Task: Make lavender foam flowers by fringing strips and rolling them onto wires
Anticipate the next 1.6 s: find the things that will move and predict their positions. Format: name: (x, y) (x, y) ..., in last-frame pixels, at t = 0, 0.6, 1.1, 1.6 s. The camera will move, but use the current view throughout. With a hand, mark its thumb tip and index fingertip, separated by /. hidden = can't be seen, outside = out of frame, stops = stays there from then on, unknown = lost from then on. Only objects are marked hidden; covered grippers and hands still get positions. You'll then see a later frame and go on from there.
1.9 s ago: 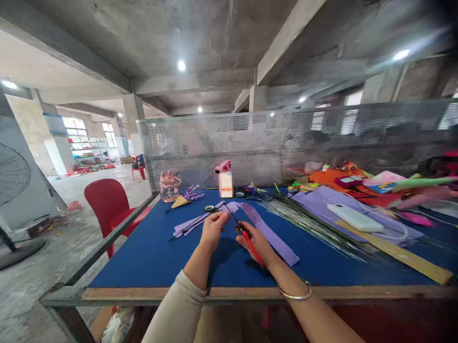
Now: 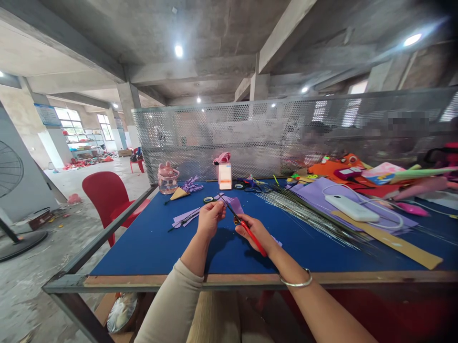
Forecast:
red and yellow scissors: (241, 224) (267, 259) (309, 240) hidden
lavender foam strip: (238, 209) (241, 224) (244, 226) (244, 227)
left hand: (224, 201)/(223, 206) (214, 209)/(212, 213) (202, 234)/(200, 231) (202, 233)/(200, 231)
right hand: (233, 227)/(231, 220) (264, 269)/(256, 257) (303, 242)/(306, 237) unknown

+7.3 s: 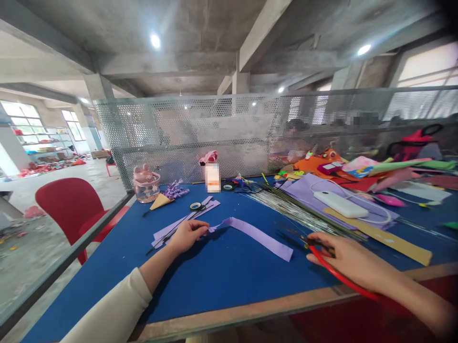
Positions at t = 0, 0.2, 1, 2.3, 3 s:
red and yellow scissors: (315, 249) (314, 245) (310, 233) stops
lavender foam strip: (250, 230) (249, 229) (224, 221) (216, 224) (219, 224)
left hand: (209, 228)/(210, 227) (204, 220)/(206, 228) (202, 237)/(203, 233) (201, 228)/(200, 230) (204, 236)/(208, 233)

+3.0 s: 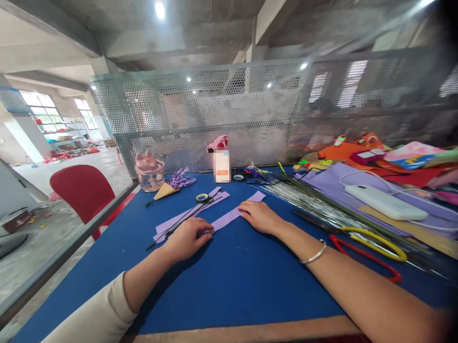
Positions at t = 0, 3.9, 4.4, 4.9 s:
right hand: (241, 212)/(236, 213) (236, 176)/(228, 177) (218, 171)/(235, 161) (215, 172)/(227, 164)

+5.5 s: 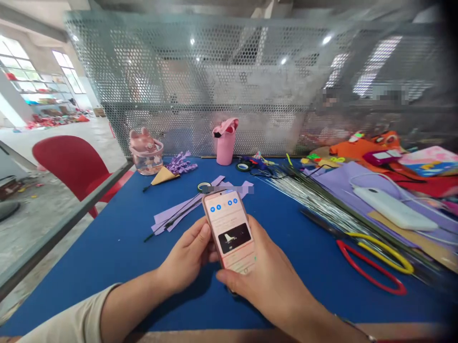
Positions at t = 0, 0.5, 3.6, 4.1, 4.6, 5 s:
smartphone in pink case: (231, 232) (232, 241) (227, 152) stops
left hand: (212, 222)/(226, 216) (212, 218)/(225, 215) (210, 158)/(210, 160) (192, 207)/(191, 194) (187, 204)/(190, 197) (189, 205)/(191, 202)
right hand: (224, 269)/(232, 219) (238, 274)/(236, 215) unknown

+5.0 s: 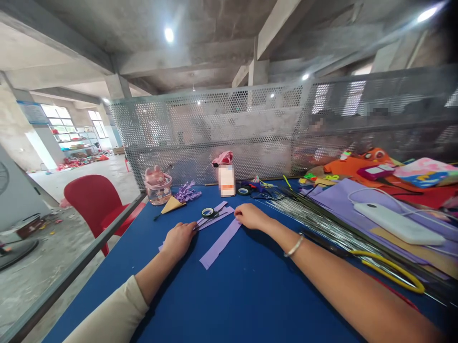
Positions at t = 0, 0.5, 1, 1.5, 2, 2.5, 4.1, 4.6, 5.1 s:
red and yellow scissors: (354, 257) (354, 257) (354, 257) (354, 257) (354, 257) (354, 257) (278, 210) (294, 208) (298, 203)
lavender foam strip: (202, 221) (202, 221) (216, 203) (236, 167) (217, 213) (237, 229) (218, 239) hidden hidden
left hand: (194, 231)/(197, 228) (197, 230)/(198, 221) (204, 216)/(205, 216) (203, 223)/(205, 221) (219, 227)/(217, 218) (245, 215)/(244, 226) (230, 226)/(227, 238) unknown
right hand: (239, 217)/(235, 220) (223, 204)/(225, 205) (224, 193)/(223, 195) (264, 157)/(266, 157) (238, 199)/(244, 198) (300, 229)/(304, 207) (274, 214)/(275, 207) (299, 212)/(293, 206) (303, 205)/(296, 200)

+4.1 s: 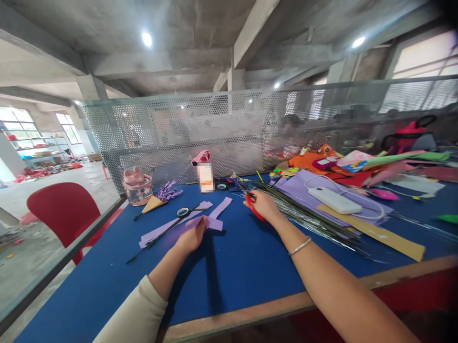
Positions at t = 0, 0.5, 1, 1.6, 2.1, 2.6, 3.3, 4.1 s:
red and yellow scissors: (250, 199) (264, 197) (266, 192) (262, 188) (232, 202) (218, 217) stops
lavender foam strip: (192, 224) hidden hidden (170, 209) (182, 223) (151, 229) (153, 224) (152, 224)
right hand: (244, 202)/(246, 196) (266, 199)/(262, 195) (269, 192)/(264, 189) (248, 185)/(251, 182) (217, 201)/(222, 193) (216, 216)/(205, 216) (211, 220)/(203, 222) (213, 217)/(207, 226)

